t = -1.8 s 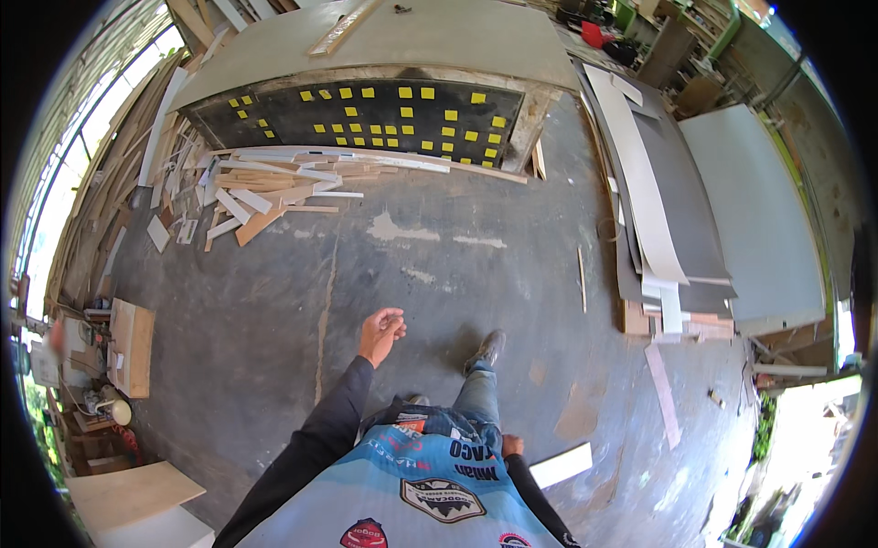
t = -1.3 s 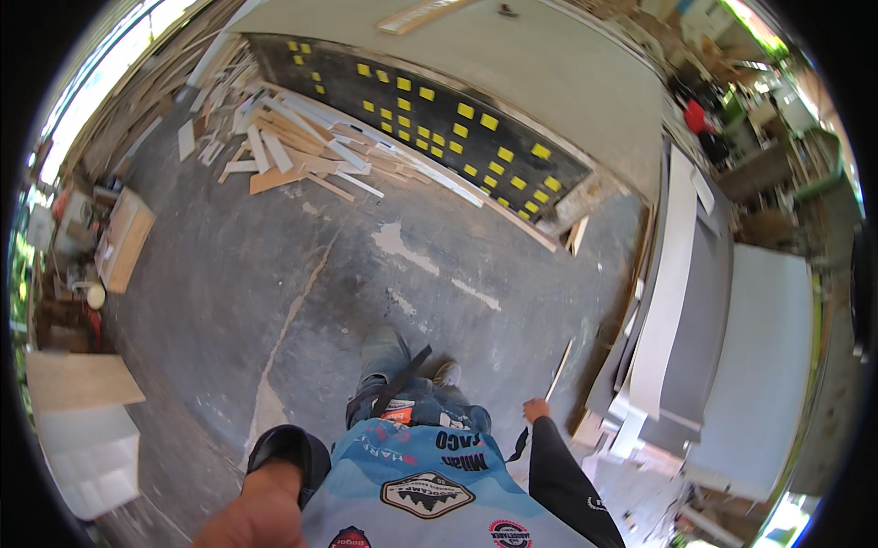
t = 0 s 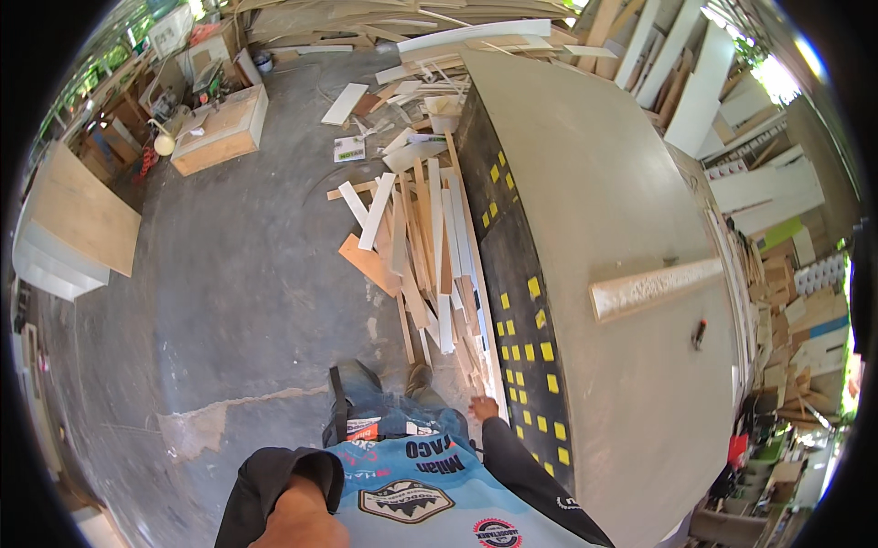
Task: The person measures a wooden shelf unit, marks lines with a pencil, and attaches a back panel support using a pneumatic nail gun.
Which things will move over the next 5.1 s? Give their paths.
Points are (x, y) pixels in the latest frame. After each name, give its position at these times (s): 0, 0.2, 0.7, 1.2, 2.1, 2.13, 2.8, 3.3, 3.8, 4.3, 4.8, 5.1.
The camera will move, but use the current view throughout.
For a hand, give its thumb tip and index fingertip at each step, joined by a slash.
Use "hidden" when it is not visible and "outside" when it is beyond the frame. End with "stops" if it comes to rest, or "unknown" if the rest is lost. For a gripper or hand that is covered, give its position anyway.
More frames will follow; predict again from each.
narrow wooden strip: hidden hidden hidden hidden hidden hidden hidden hidden (511, 74) (523, 55) (503, 73) (477, 70)
right hand: (470, 396)/(469, 399) (469, 336)/(466, 339) (390, 280)/(392, 283) (404, 200)/(406, 206) (484, 75)/(495, 77) (486, 75)/(498, 77) (505, 76)/(518, 80) stops

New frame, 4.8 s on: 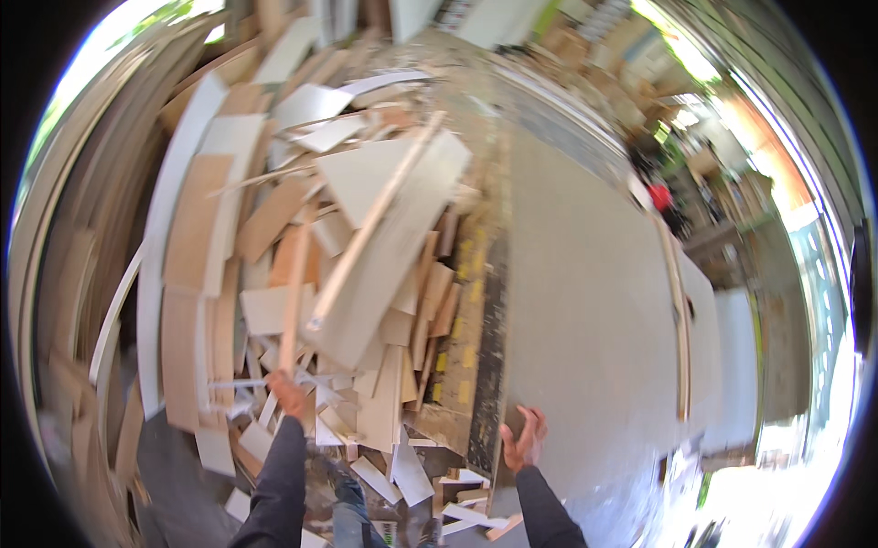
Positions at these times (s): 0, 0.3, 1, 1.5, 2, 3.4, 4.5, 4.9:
narrow wooden strip: (294, 297) (281, 354) hidden hidden hidden hidden hidden hidden
left hand: (286, 385)/(278, 372) (293, 401)/(286, 396) outside/(370, 533) outside outside (642, 526)/(635, 526) outside outside
right hand: (498, 424)/(519, 405) (495, 418)/(514, 399) outside outside outside outside outside outside/(618, 547)

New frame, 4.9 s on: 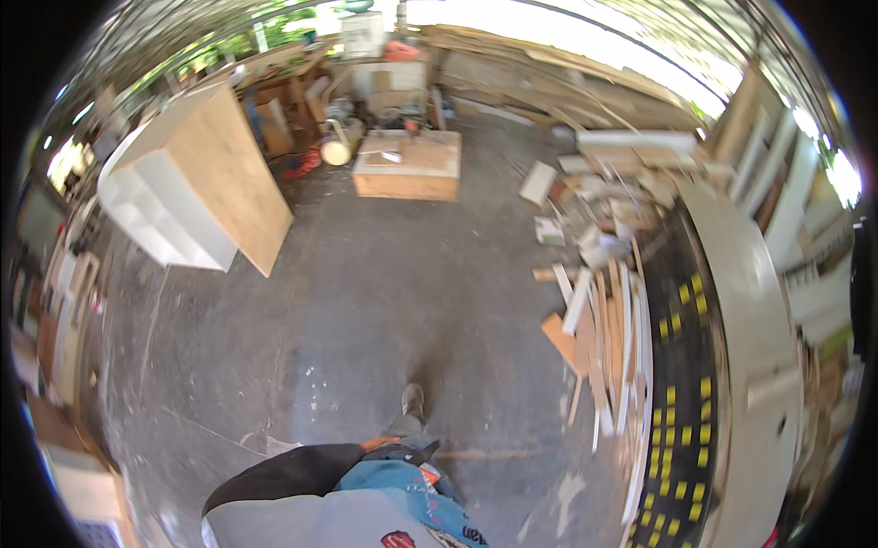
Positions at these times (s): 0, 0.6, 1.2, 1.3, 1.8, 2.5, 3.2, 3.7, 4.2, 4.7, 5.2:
small dark hand tool: hidden hidden hidden hidden hidden (226, 108) hidden hidden (278, 173) (283, 217) (293, 373)
left hand: (395, 431)/(398, 443) (358, 294)/(365, 302) (238, 272)/(242, 277) (231, 254)/(234, 257) (232, 75)/(229, 74) (215, 103)/(213, 108) (223, 116)/(224, 120) (235, 97)/(227, 101) (272, 118)/(269, 124) (420, 215)/(419, 218) (390, 226)/(393, 226)
right hand: (515, 490)/(516, 487) (454, 381)/(454, 384) (355, 200)/(359, 207) (335, 185)/(337, 191) (263, 143)/(263, 148) (228, 108)/(227, 104) (226, 117)/(224, 114) (291, 149)/(292, 157) (275, 173)/(275, 175) (286, 220)/(282, 223) (301, 377)/(293, 377)

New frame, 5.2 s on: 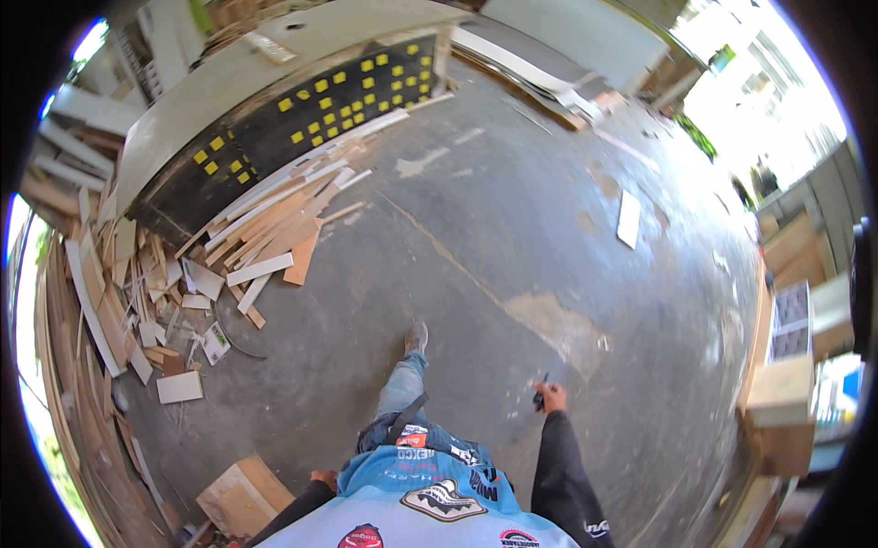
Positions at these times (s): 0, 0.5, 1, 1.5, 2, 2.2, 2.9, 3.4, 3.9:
small dark hand tool: (540, 395) (521, 356) (558, 226) (563, 178) (572, 145) (576, 130) (534, 76) (503, 50) (478, 30)
left hand: (337, 473)/(333, 472) (391, 207)/(392, 209) (432, 195)/(433, 199) (452, 150)/(448, 152) (531, 59)/(531, 63) (534, 53)/(535, 58) (491, 22)/(493, 25) (460, 5)/(462, 7) (431, 3)/(433, 6)
right hand: (536, 386)/(543, 393) (526, 339)/(526, 348) (556, 215)/(564, 224) (562, 170)/(566, 178) (566, 141)/(567, 148) (569, 122)/(572, 128) (534, 72)/(538, 77) (513, 65)/(516, 69) (473, 29)/(474, 31)

